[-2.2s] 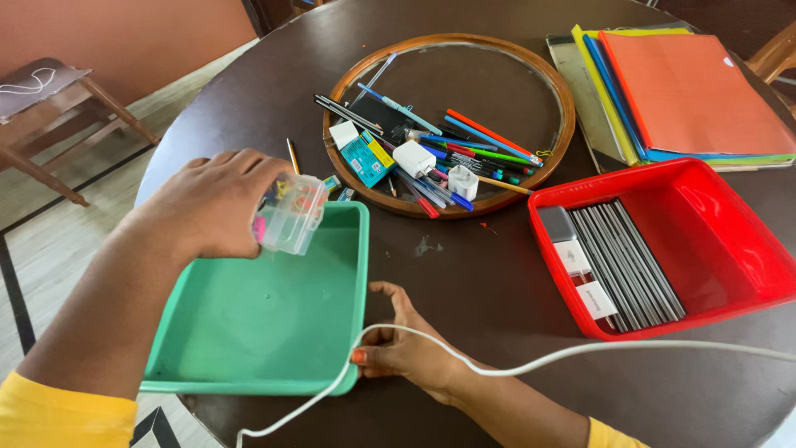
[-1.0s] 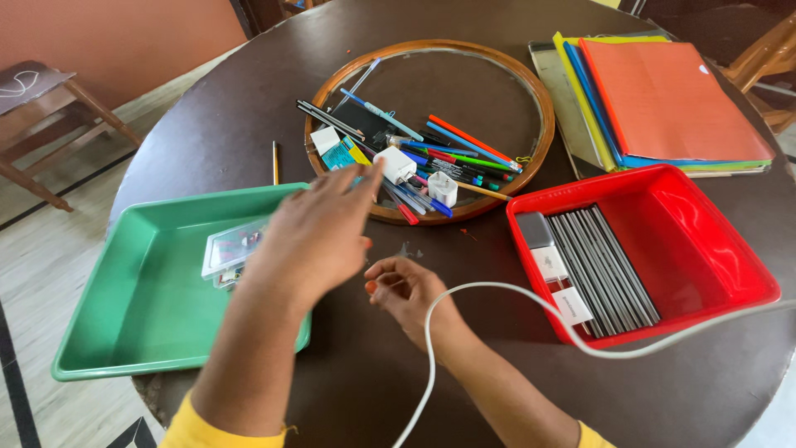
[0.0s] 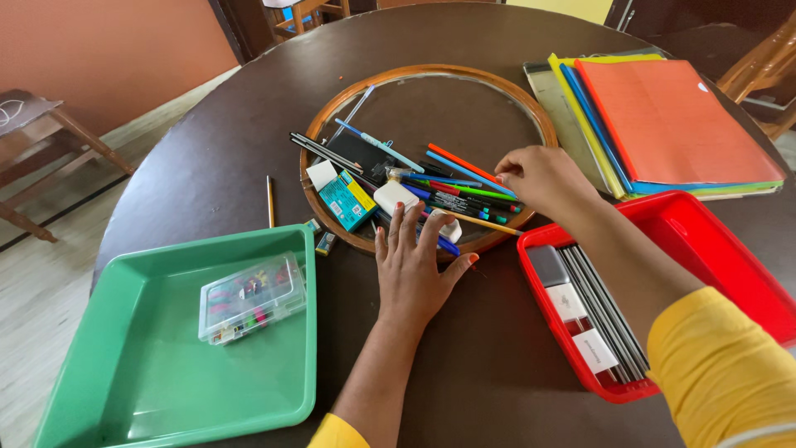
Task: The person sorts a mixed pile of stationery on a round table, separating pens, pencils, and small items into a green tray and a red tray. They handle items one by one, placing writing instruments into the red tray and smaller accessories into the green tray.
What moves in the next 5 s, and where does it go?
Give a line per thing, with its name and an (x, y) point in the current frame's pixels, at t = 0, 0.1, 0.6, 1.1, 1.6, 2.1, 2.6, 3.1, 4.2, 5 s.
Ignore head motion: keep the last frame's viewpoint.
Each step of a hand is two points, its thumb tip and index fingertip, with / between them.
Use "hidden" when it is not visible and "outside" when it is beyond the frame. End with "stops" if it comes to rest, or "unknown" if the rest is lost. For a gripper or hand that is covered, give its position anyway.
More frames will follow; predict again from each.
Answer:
pair of orange and blue pencils: (468, 168) (468, 168) (466, 164) (480, 134) (486, 172) (448, 247) (422, 252) (420, 252) (376, 246) (369, 248)
bunch of assorted pens and markers: (460, 200) (460, 200) (460, 200) (460, 200) (460, 200) (460, 200) (460, 200) (460, 200) (425, 207) (420, 236)
white two-pin plug adapter: (446, 228) (446, 228) (446, 228) (446, 228) (446, 228) (446, 228) (446, 228) (446, 228) (447, 230) (436, 244)
left hand: (473, 256)/(446, 216) (471, 256)/(444, 216) (471, 256)/(447, 207) (473, 260)/(451, 208) (478, 257)/(447, 207) (459, 250)/(462, 251) (418, 226)/(428, 233) (417, 226)/(427, 247) (360, 225)/(379, 240) (350, 221)/(372, 232)
right hand: (501, 179)/(501, 172) (496, 174)/(496, 169) (479, 187)/(486, 172) (500, 161)/(506, 158) (515, 198)/(512, 191) (475, 304)/(473, 281) (520, 220)/(514, 206) (505, 213)/(512, 203) (412, 238)/(408, 179) (430, 264)/(404, 228)

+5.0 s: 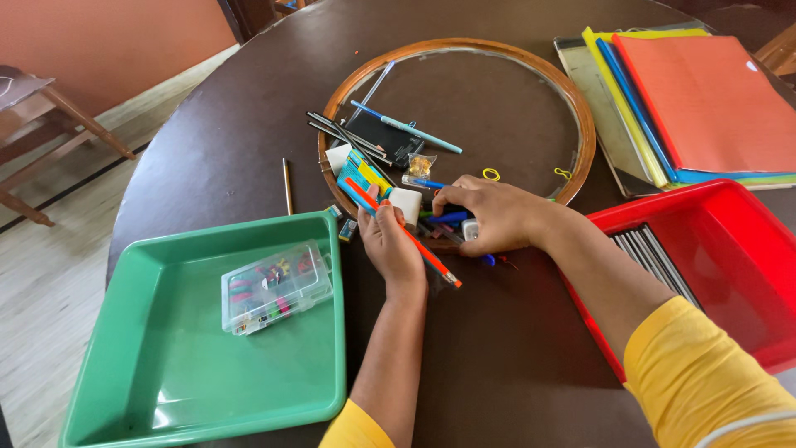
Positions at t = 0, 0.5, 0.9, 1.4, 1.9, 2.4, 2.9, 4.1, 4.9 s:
pair of orange and blue pencils: (399, 233) (384, 236) (379, 238) (389, 238) (422, 248) (437, 280) (444, 313) (462, 326) (422, 300)
bunch of assorted pens and markers: (458, 221) (466, 226) (477, 241) (480, 279) (500, 322) (522, 348) (534, 385) stops
white two-pin plug adapter: (471, 230) (475, 238) hidden hidden hidden (516, 391) (517, 410) stops
left hand: (382, 205)/(404, 217) (364, 213)/(387, 207) (360, 215)/(382, 211) (372, 213)/(389, 214) (407, 219)/(423, 233) (433, 256)/(444, 275) (445, 287)/(443, 298) (479, 311)/(482, 318) (419, 272)/(435, 277)
right hand: (467, 252)/(439, 213) (468, 252)/(441, 218) (452, 266)/(428, 242) (464, 306)/(449, 258) (485, 345)/(487, 293) (492, 335)/(505, 295) (557, 393)/(550, 343) (573, 425)/(564, 402) (539, 407)/(535, 363)

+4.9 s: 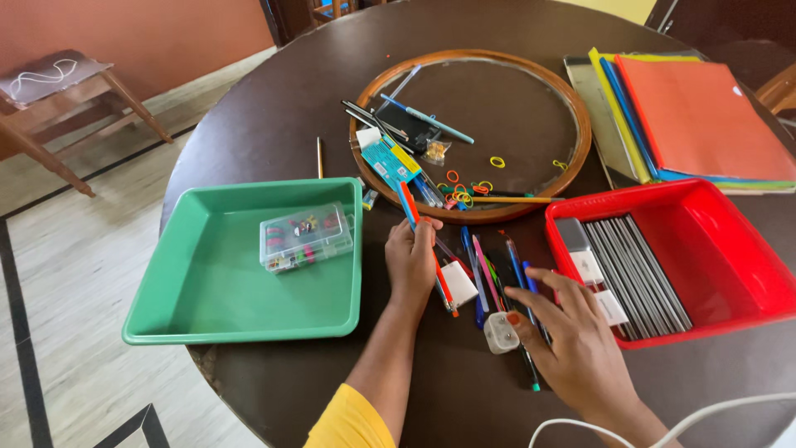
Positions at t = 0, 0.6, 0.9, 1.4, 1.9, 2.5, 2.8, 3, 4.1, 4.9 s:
teal and yellow small carton: (391, 162) (391, 162) (391, 162) (391, 162) (391, 162) (382, 159) (401, 166) (414, 171) (433, 229) (440, 264)
yellow wooden pencil: (514, 199) (480, 200) (474, 204) (463, 217) (442, 241) stops
silver and black striped pencil: hidden hidden hidden hidden hidden hidden hidden hidden (416, 193) (458, 217)
left hand: (426, 223)/(438, 231) (423, 218)/(437, 227) (423, 218)/(437, 225) (414, 213)/(430, 221) (412, 214)/(426, 219) (410, 212)/(422, 213) (409, 212)/(423, 216) (408, 212)/(424, 217) (413, 215)/(427, 228) (416, 214)/(425, 226)
right hand: (514, 322)/(513, 289) (495, 209)/(485, 190) (488, 212)/(480, 198) (484, 231)/(476, 217) (444, 219)/(441, 197) (391, 191)/(384, 150) (417, 199)/(410, 159) (434, 205)/(421, 164) (459, 250)/(431, 225) (488, 252)/(476, 232)

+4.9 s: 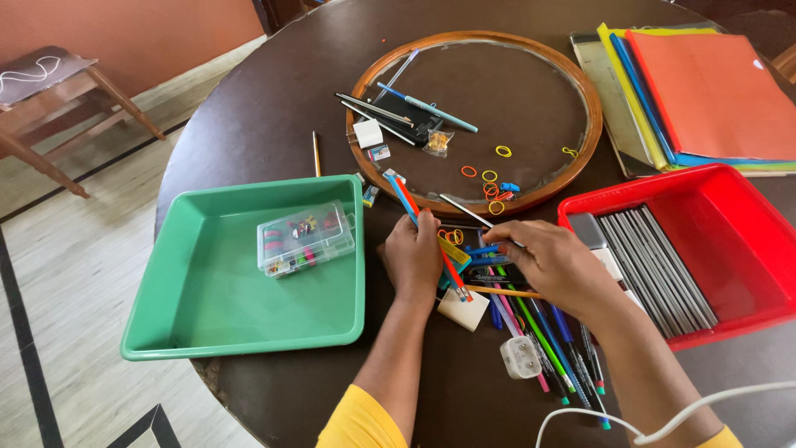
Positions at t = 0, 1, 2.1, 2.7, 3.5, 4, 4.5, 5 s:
pair of orange and blue pencils: (429, 236) (444, 242) (449, 239) (447, 238) (446, 240) (441, 240) (433, 243) (417, 236)
silver and black striped pencil: (470, 214) (768, 215) (705, 243) (703, 246) (697, 242) (689, 271) stops
left hand: (424, 211)/(433, 223) (431, 218)/(441, 229) (435, 216)/(440, 235) (436, 217)/(442, 236) (435, 215)/(441, 232) (430, 216)/(440, 227) (429, 215)/(433, 228) (415, 208)/(429, 225)
right hand: (503, 251)/(489, 230) (774, 285)/(758, 265) (742, 283)/(725, 273) (715, 269)/(701, 260) (705, 269)/(694, 255) (645, 247)/(639, 234) (513, 259)/(507, 238) (452, 269)/(443, 261)

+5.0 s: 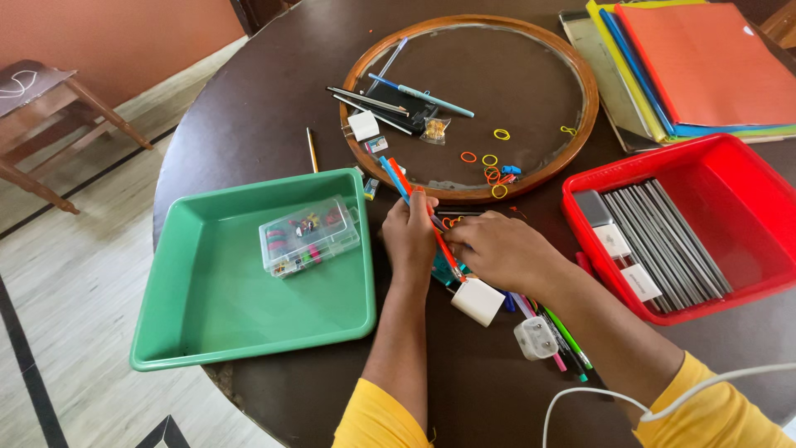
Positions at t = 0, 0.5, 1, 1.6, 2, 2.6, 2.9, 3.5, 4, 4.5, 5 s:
pair of orange and blue pencils: (423, 219) (418, 212) (486, 223) (503, 234) (512, 239) (499, 247) stops
small white charger: (363, 126) (363, 126) (363, 126) (363, 126) (363, 126) (363, 126) (363, 126) (363, 126) (363, 126) (363, 126) (401, 143)
flat black case: (400, 106) (400, 106) (400, 106) (400, 106) (400, 106) (400, 106) (400, 106) (400, 106) (400, 106) (405, 116) (432, 137)
clear pen with blue cap: (389, 62) (389, 62) (389, 62) (389, 62) (389, 62) (389, 62) (389, 62) (389, 62) (389, 62) (389, 62) (428, 74)
left hand: (417, 194)/(431, 210) (411, 191)/(430, 201) (421, 191)/(382, 168) (465, 206)/(449, 219) (452, 212)/(442, 214) (438, 194)/(431, 195) (424, 188)/(421, 190) (403, 177)/(393, 171) (404, 180)/(394, 175) (411, 181)/(399, 178) (416, 183)/(400, 179)
right hand: (459, 251)/(448, 244) (449, 264)/(442, 237) (513, 245)/(511, 230) (571, 252)/(552, 240) (571, 254)/(555, 237) (554, 268)/(548, 254) (520, 276)/(518, 264) (473, 142)/(471, 127) (496, 94)/(514, 75) (357, 103)/(370, 72) (388, 129)/(387, 110)

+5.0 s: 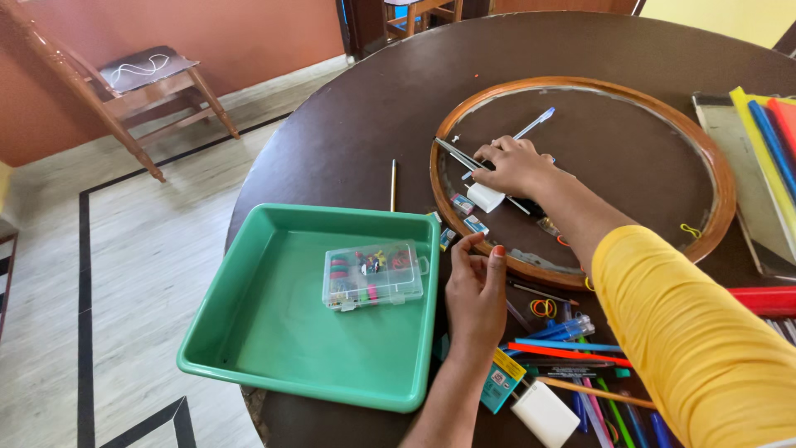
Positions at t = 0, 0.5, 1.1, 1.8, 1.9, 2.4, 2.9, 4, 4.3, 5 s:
silver and black striped pencil: (466, 157) (499, 186) (556, 155) outside outside outside outside outside outside hidden
small white charger: (486, 195) (526, 225) stops
flat black case: (525, 199) (577, 217) stops
clear pen with blue cap: (529, 127) (565, 150) stops
left hand: (501, 250)/(481, 238) (505, 249)/(482, 233) (504, 254)/(482, 239) (518, 273)/(492, 251) (519, 273)/(494, 250) (536, 281)/(507, 254) (540, 286)/(510, 256) (544, 287)/(515, 256) (545, 288)/(517, 255) (554, 287)/(529, 250)
right hand: (475, 178)/(477, 157) (509, 205)/(509, 186) (562, 181)/(560, 181) outside outside outside outside outside outside (736, 326)/(734, 313)

